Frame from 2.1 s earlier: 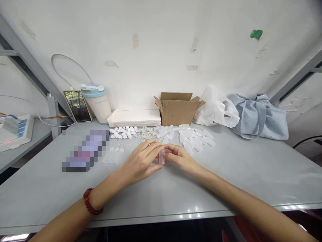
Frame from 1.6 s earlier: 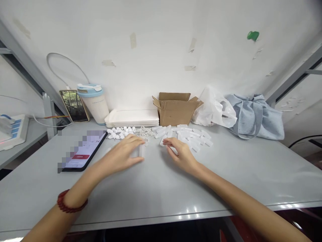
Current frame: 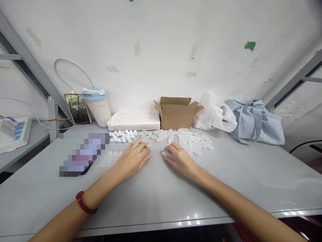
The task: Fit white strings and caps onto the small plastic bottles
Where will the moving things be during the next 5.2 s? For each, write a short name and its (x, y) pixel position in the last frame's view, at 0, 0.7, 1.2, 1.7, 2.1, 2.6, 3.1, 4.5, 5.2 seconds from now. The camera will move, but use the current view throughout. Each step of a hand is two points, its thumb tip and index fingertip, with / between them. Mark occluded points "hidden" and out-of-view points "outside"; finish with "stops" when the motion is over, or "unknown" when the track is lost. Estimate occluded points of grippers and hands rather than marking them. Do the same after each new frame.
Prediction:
small translucent plastic bottle: (166, 154) (165, 154) (165, 153) (165, 151) (165, 152) (162, 160) (161, 158) (132, 160) (130, 158)
white string with plug tip: hidden (157, 151) (161, 149) (162, 150) (164, 151) (162, 150) hidden hidden hidden
left hand: (150, 156)/(150, 152) (156, 162)/(161, 152) (155, 165)/(164, 152) (156, 164)/(166, 155) (156, 162)/(165, 155) (161, 168)/(165, 150) (155, 162)/(164, 151) (134, 168)/(134, 156) (130, 166)/(133, 155)
right hand: (166, 158)/(164, 153) (162, 158)/(161, 148) (165, 155)/(161, 147) (165, 152)/(164, 147) (162, 155)/(163, 149) (164, 152)/(158, 154) (161, 159)/(158, 152) (166, 154)/(162, 146) (168, 152)/(164, 144)

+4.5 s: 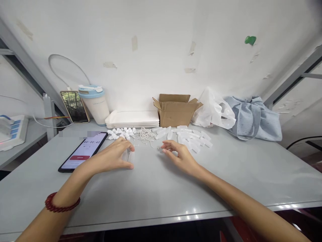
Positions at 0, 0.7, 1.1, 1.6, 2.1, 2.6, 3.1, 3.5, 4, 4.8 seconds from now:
small translucent plastic bottle: (131, 157) (129, 155) (126, 156) (123, 157) stops
small translucent plastic bottle: hidden hidden hidden (183, 140) (181, 143) (166, 151) (162, 155) (162, 155) (161, 156) (160, 157)
white string with plug tip: hidden hidden hidden hidden (157, 152) (153, 146) (155, 149) (158, 152) stops
left hand: (134, 165)/(133, 153) (129, 163)/(132, 152) (149, 152)/(149, 146) (161, 159)/(155, 144) (161, 160)/(158, 146) (154, 149)/(155, 149) (156, 154)/(158, 155) stops
right hand: (165, 150)/(161, 143) (167, 149)/(163, 141) (177, 141)/(173, 138) (183, 140)/(182, 141) (183, 150)/(183, 145) (168, 155)/(166, 151) (162, 161)/(159, 154) (161, 162)/(158, 154) (161, 161)/(159, 156) (158, 163)/(161, 162)

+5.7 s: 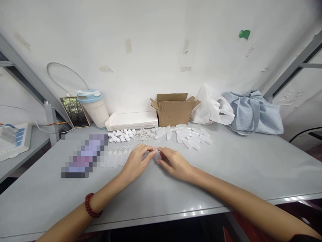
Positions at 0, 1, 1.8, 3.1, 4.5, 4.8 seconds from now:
small translucent plastic bottle: (157, 156) (142, 154) (135, 155) (134, 161) hidden hidden
small translucent plastic bottle: hidden hidden hidden hidden (168, 141) (159, 153)
left hand: (155, 151)/(155, 153) (144, 160)/(145, 148) (136, 158)/(138, 149) (144, 140)/(146, 134) (153, 151)/(158, 150) (152, 149)/(154, 149)
right hand: (160, 161)/(154, 152) (160, 157)/(157, 152) (161, 154)/(159, 151) (167, 145)/(166, 139) (171, 143)/(164, 138) (161, 156)/(157, 148)

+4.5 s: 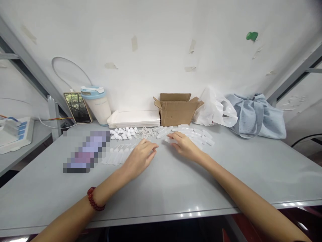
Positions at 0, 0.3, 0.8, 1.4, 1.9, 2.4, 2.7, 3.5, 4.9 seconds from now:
small translucent plastic bottle: (170, 141) (161, 152) (162, 151) (162, 152) (161, 156) (143, 156) stops
white string with plug tip: hidden (154, 147) (158, 149) (160, 149) (161, 147) hidden hidden hidden (144, 147)
left hand: (155, 150)/(160, 150) (154, 148)/(156, 148) (155, 151)/(161, 151) (155, 151)/(161, 149) (161, 160)/(163, 150) (144, 164)/(144, 152) (142, 164)/(144, 152) (150, 143)/(151, 147) (143, 131)/(146, 128)
right hand: (173, 143)/(166, 137) (163, 155)/(159, 147) (163, 155)/(156, 147) (163, 152)/(160, 147) (161, 153)/(159, 148) (166, 148)/(166, 143) (167, 148)/(166, 143) (173, 140)/(172, 134) (180, 146)/(178, 142)

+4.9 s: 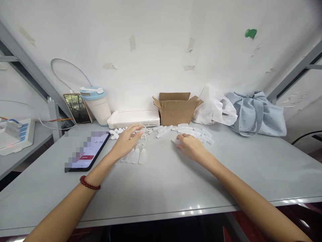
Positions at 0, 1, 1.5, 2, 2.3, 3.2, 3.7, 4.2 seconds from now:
small translucent plastic bottle: (177, 142) (169, 142) (161, 150) (164, 153) (162, 152) (162, 153) (155, 152) (146, 155)
white string with plug tip: (140, 131) (145, 133) (153, 145) (152, 147) (150, 147) (163, 145) hidden hidden
left hand: (142, 131)/(146, 127) (146, 133)/(148, 134) (156, 146)/(157, 148) (159, 150)/(157, 150) (159, 148)/(156, 152) (164, 163)/(166, 145) (156, 157)/(158, 144) (148, 162)/(151, 150)
right hand: (180, 145)/(178, 141) (171, 146)/(168, 139) (164, 155)/(160, 148) (164, 157)/(159, 150) (162, 157)/(158, 149) (162, 152)/(158, 148) (162, 154)/(157, 147) (164, 152)/(159, 150)

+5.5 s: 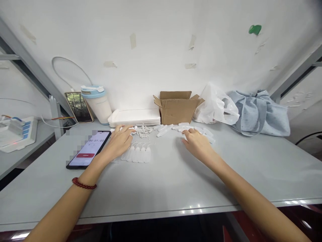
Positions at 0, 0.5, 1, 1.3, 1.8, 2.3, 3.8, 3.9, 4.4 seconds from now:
small translucent plastic bottle: hidden (185, 137) (184, 139) (172, 143) (164, 148) (162, 151) (162, 154) (160, 154) (154, 154)
white string with plug tip: hidden (136, 128) (142, 134) (151, 144) (156, 148) (156, 149) (162, 146) (161, 146) hidden
left hand: (130, 135)/(136, 132) (133, 131)/(136, 125) (142, 133)/(142, 135) (153, 146)/(154, 147) (155, 151)/(159, 152) (158, 151)/(159, 150) (161, 159)/(166, 147) (158, 159)/(165, 148) (152, 160)/(158, 149)
right hand: (185, 139)/(184, 136) (188, 142)/(186, 139) (188, 143)/(185, 141) (172, 145)/(169, 140) (166, 153)/(161, 144) (164, 155)/(158, 148) (161, 150)/(156, 149) (160, 152)/(156, 150) (161, 159)/(156, 152)

